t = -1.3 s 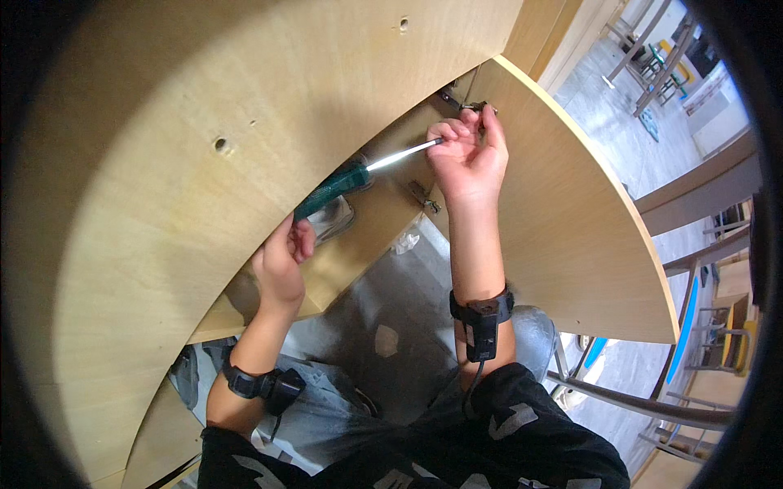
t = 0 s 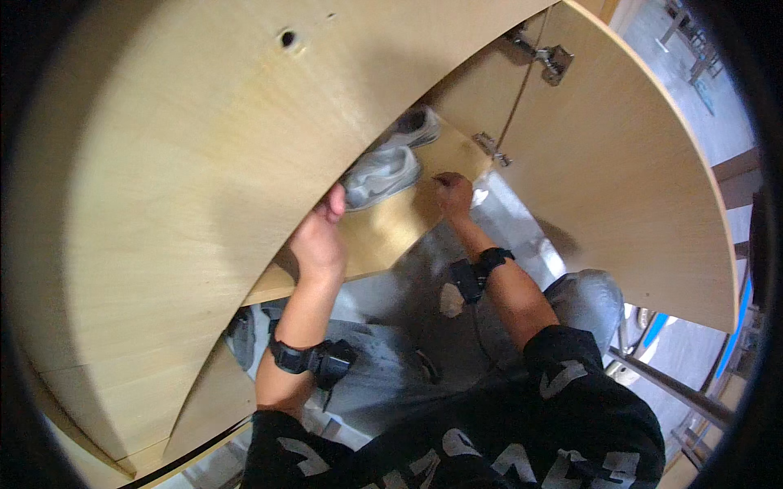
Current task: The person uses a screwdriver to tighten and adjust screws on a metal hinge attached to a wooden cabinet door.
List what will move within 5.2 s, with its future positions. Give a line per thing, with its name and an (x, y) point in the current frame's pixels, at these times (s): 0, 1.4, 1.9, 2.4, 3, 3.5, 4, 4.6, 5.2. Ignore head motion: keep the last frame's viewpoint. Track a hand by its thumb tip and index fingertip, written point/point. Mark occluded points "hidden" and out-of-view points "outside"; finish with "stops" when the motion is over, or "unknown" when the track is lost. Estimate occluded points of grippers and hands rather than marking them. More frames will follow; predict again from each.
green-handled screwdriver: hidden (467, 128) (482, 126) (473, 122) (478, 110) (474, 112) (467, 111) (475, 109) (474, 111)
small metal screw: (552, 79) (552, 79) (552, 79) (545, 77) (558, 77) (561, 76) (562, 78) (569, 81) (569, 80)
left hand: (302, 171)/(324, 164) (421, 169)/(431, 174) (446, 173)/(444, 168) (440, 174)/(424, 151) (413, 129)/(421, 171) (440, 146)/(423, 130) (425, 137)/(419, 132) (424, 145)/(417, 137) (410, 139)/(412, 148)
right hand: (438, 177)/(440, 173) (490, 106)/(451, 90) (506, 107)/(467, 90) (504, 105)/(470, 90) (503, 123)/(476, 99) (461, 124)/(460, 107) (456, 123)/(457, 104) (485, 118)/(465, 94) (491, 120)/(466, 95)

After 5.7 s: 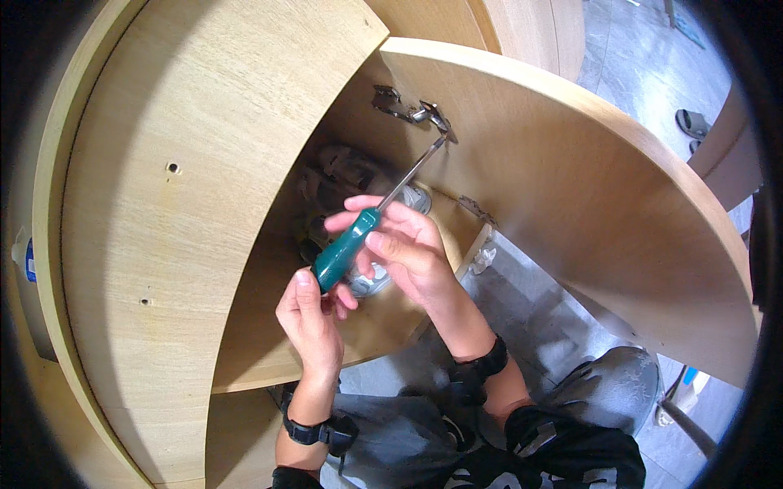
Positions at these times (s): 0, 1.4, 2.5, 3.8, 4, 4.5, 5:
green-handled screwdriver: (369, 218) (371, 225) (336, 242) (329, 241) (338, 241) (332, 254) (309, 265)
metal cabinet hinge: (425, 114) (425, 114) (425, 114) (426, 114) (426, 116) (424, 116) (406, 111)
small metal screw: (447, 137) (435, 140) (422, 277) stops
left hand: (309, 275)/(329, 264) (311, 272)/(335, 266) (272, 285)/(305, 297) (273, 284)/(307, 306) (276, 284)/(312, 308) (270, 296)/(305, 323) (256, 307)/(291, 327)
right hand: (377, 231)/(357, 204) (447, 141)/(438, 136) (431, 270)/(431, 273) (448, 181)/(455, 135) (446, 185)/(452, 136) (443, 181)/(452, 130) (393, 211)/(399, 168)

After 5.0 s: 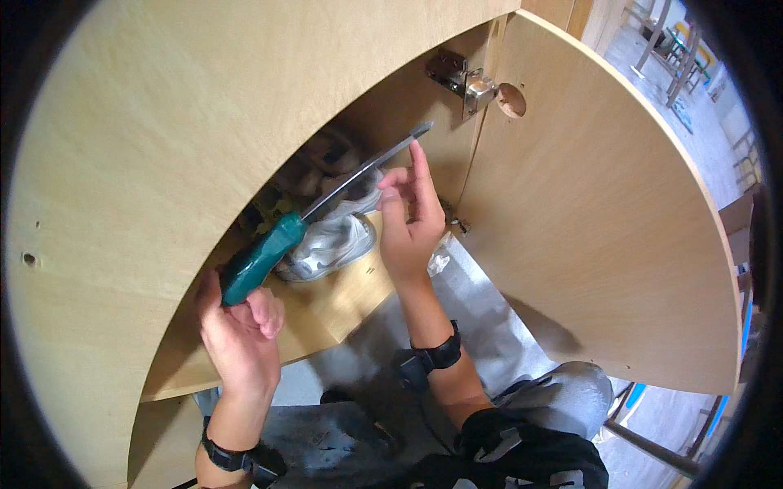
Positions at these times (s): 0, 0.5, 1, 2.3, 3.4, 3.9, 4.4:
green-handled screwdriver: (292, 226) (350, 244) (371, 241) (394, 233) (420, 272) (419, 265) (421, 265)
left hand: (210, 267)/(253, 303) (246, 270)/(281, 283) (325, 285)/(333, 266) (375, 285)/(384, 273) (408, 289)/(410, 289) stops
right hand: (394, 189)/(417, 146) (419, 220)/(391, 190) (420, 201)/(391, 204) (404, 222)/(378, 232) (420, 264)/(412, 264) stops

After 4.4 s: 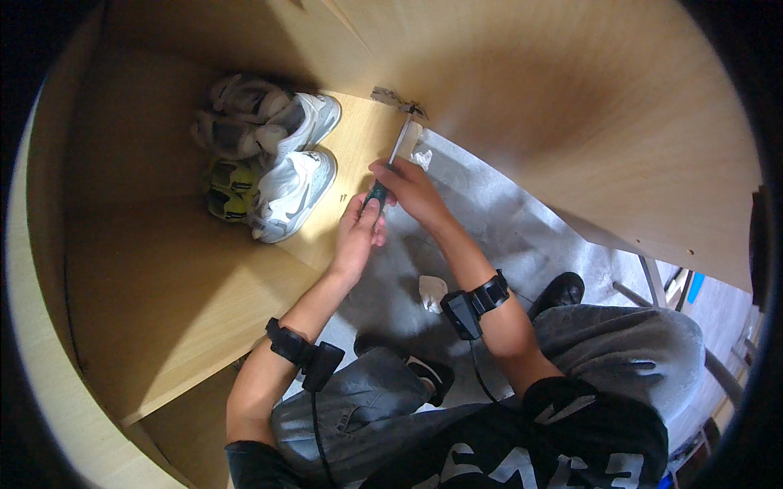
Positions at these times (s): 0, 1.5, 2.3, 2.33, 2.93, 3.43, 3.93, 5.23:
green-handled screwdriver: (387, 171) (379, 167) (374, 165) (372, 165) (372, 164) (370, 162) (371, 167) (374, 169)
left hand: (375, 201)/(382, 197) (348, 197)/(352, 197) (345, 199)/(355, 201) (345, 199)/(356, 202) stops

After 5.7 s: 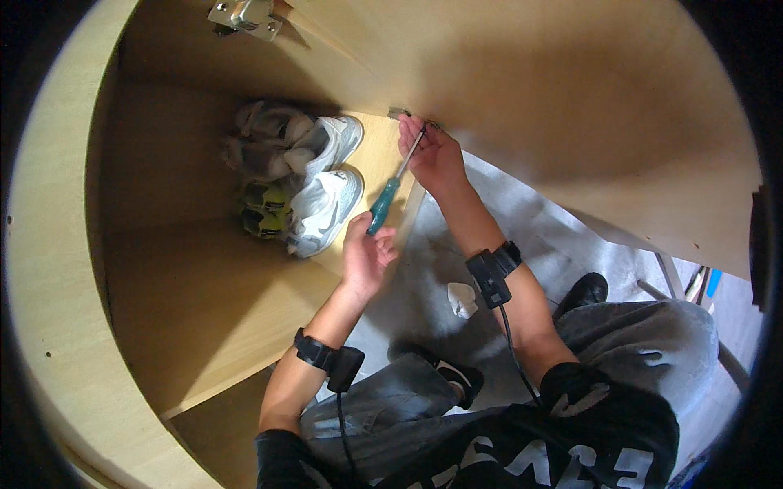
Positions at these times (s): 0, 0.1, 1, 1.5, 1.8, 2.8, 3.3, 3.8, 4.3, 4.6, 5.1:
green-handled screwdriver: (394, 182) (392, 181) (393, 184) (390, 184) (389, 185) (409, 241) (423, 265) (417, 259) (406, 211) (415, 197) (414, 187)
small metal screw: (425, 126) (425, 126) (421, 131) (419, 132) (419, 133) (418, 184) (373, 211) stops
left hand: (365, 214)/(373, 219) (369, 216)/(373, 218) (371, 215)/(375, 205) (371, 213)/(377, 208) (366, 212)/(382, 218) (409, 261)/(417, 264) (415, 284)/(421, 291) (413, 277)/(418, 283) (405, 236)/(405, 239) (413, 222)/(410, 224) (414, 210)/(413, 214)
right hand: (429, 123)/(419, 118) (430, 124)/(423, 118) (426, 125)/(420, 124) (427, 126)/(422, 123) (428, 126)/(424, 123) (422, 162)/(420, 163) (384, 207)/(384, 207) (383, 203)/(384, 198) (417, 185)/(413, 193) (419, 172)/(416, 180) (419, 161)/(414, 167)

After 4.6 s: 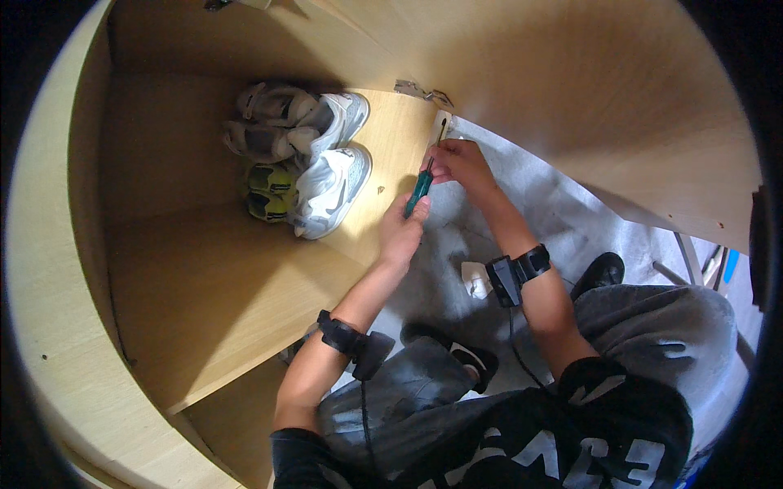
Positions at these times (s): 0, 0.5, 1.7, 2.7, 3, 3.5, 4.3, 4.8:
green-handled screwdriver: (427, 174) (425, 163) (413, 159) (414, 161) stops
left hand: (426, 199)/(423, 202) (426, 187)/(425, 191) (397, 179)/(398, 182) (388, 189)/(393, 190) (390, 196)/(390, 196) (394, 198)/(395, 196) stops
right hand: (431, 148)/(427, 156) (430, 136)/(425, 143) (426, 141)/(420, 141) (409, 167)/(400, 163) (409, 165)/(402, 165) (420, 157)/(410, 154) (423, 157)/(416, 153) (416, 174)/(407, 164)

